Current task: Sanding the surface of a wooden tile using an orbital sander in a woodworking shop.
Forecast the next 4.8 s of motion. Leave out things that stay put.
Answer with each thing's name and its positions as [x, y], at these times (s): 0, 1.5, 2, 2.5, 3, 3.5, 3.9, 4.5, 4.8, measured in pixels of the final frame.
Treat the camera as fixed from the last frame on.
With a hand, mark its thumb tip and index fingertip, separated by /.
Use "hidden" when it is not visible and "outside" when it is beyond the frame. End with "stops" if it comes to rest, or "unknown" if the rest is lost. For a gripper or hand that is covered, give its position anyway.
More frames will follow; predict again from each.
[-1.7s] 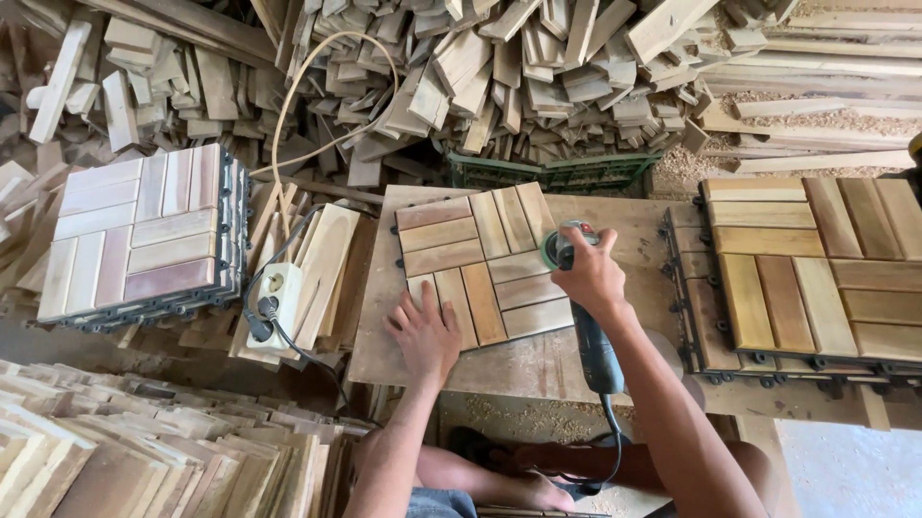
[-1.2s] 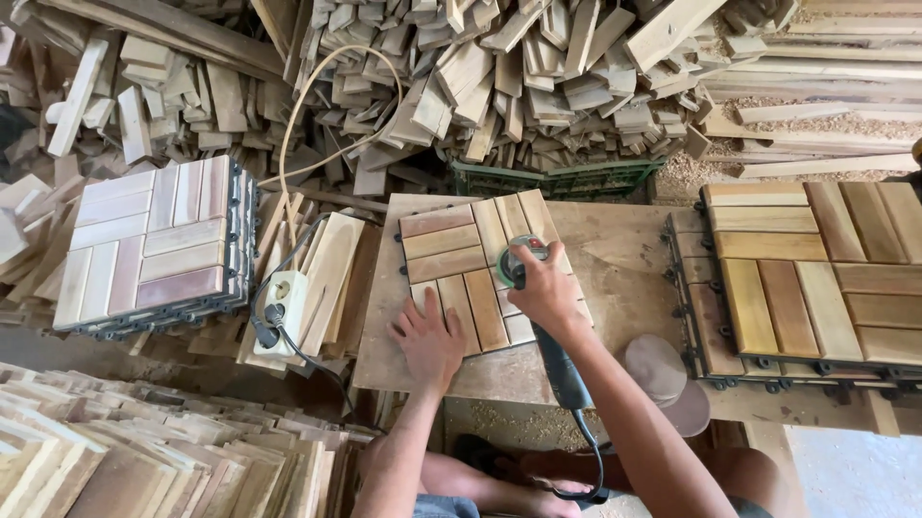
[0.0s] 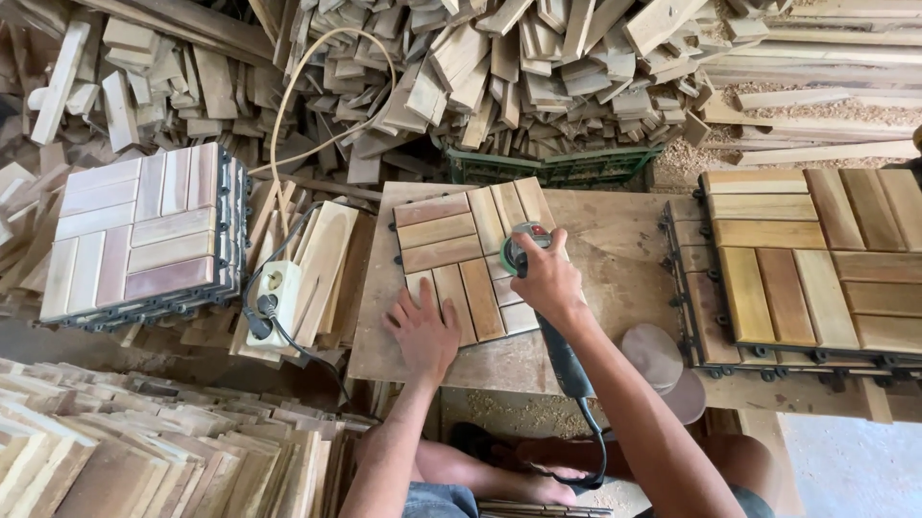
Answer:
dark corded sander with green pad: [552, 309] [586, 303] [528, 318] [560, 313] [578, 307] [592, 301] [592, 304] [586, 309] [559, 313]
right hand: [520, 284]/[516, 240] [560, 275]/[561, 233] [498, 292]/[490, 249] [529, 284]/[525, 242] [549, 278]/[549, 234] [564, 274]/[565, 231] [565, 274]/[567, 231] [560, 280]/[562, 237] [529, 285]/[526, 242]

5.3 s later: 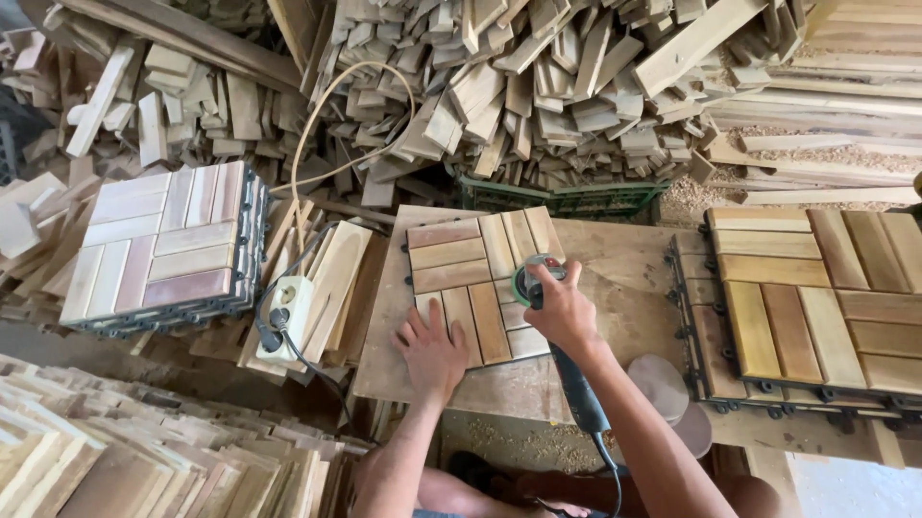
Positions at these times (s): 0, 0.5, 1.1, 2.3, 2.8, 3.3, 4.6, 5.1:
dark corded sander with green pad: [563, 344] [604, 348] [553, 360] [571, 368] [602, 364] [568, 371] [572, 377] [597, 375]
right hand: [533, 314]/[530, 272] [577, 316]/[578, 274] [521, 332]/[513, 288] [540, 338]/[534, 293] [576, 329]/[579, 284] [536, 341]/[532, 297] [539, 348]/[531, 303] [562, 342]/[559, 298]

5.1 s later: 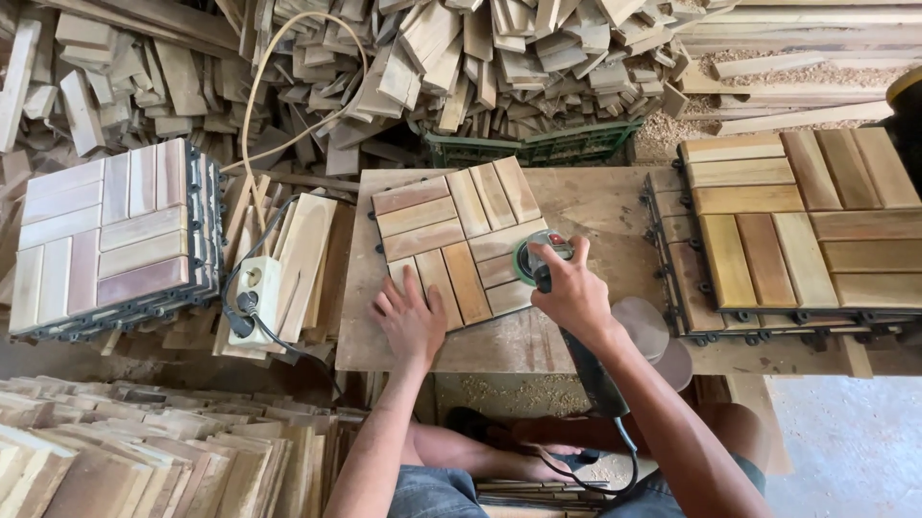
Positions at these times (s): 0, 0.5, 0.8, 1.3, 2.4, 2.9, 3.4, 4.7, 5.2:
dark corded sander with green pad: [578, 325] [593, 317] [597, 310] [603, 319] [566, 339] [606, 334] [575, 350] [597, 348] [606, 344]
right hand: [541, 296]/[534, 252] [555, 287]/[551, 244] [563, 280]/[560, 235] [569, 289]/[570, 243] [526, 314]/[518, 269] [573, 301]/[575, 256] [536, 321]/[533, 276] [561, 315]/[558, 271] [569, 312]/[574, 264]

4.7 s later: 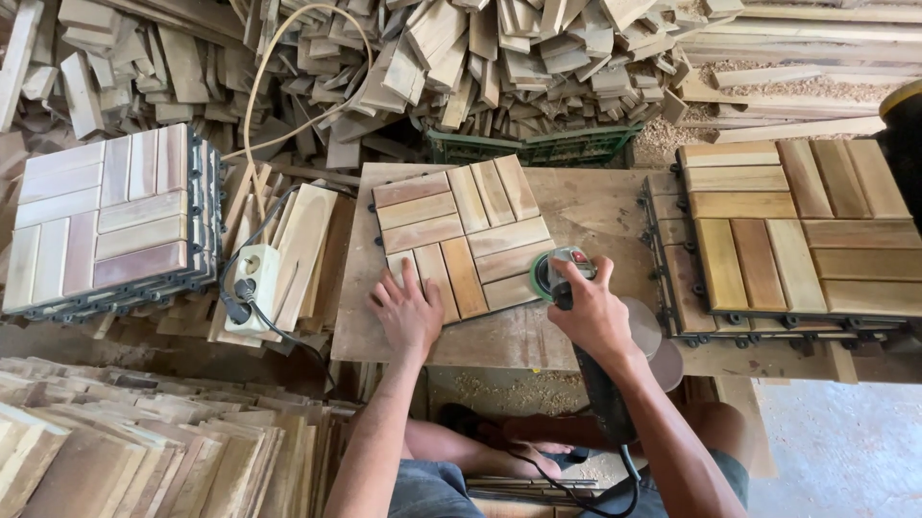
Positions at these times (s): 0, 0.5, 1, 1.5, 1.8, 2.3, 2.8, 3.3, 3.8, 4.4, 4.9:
dark corded sander with green pad: [592, 345] [601, 341] [565, 353] [553, 363] [579, 362] [601, 349] [542, 365] [595, 357] [605, 347] [545, 354] [605, 329]
right hand: [557, 312]/[556, 269] [566, 309]/[572, 262] [526, 323]/[520, 276] [512, 339]/[502, 291] [538, 333]/[532, 286] [569, 318]/[574, 267] [503, 343]/[492, 295] [557, 326]/[558, 278] [573, 315]/[579, 265] [505, 330]/[493, 282] [577, 296]/[580, 252]

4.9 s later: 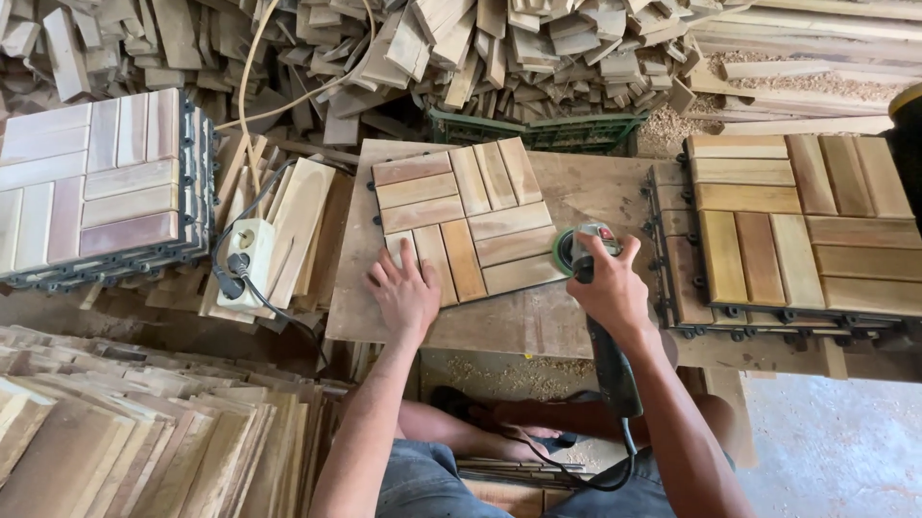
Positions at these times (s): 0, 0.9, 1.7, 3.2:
dark corded sander with green pad: [604, 319] [558, 339] [548, 343] [599, 345]
right hand: [577, 286]/[582, 241] [519, 312]/[512, 264] [509, 318]/[498, 269] [565, 312]/[573, 262]

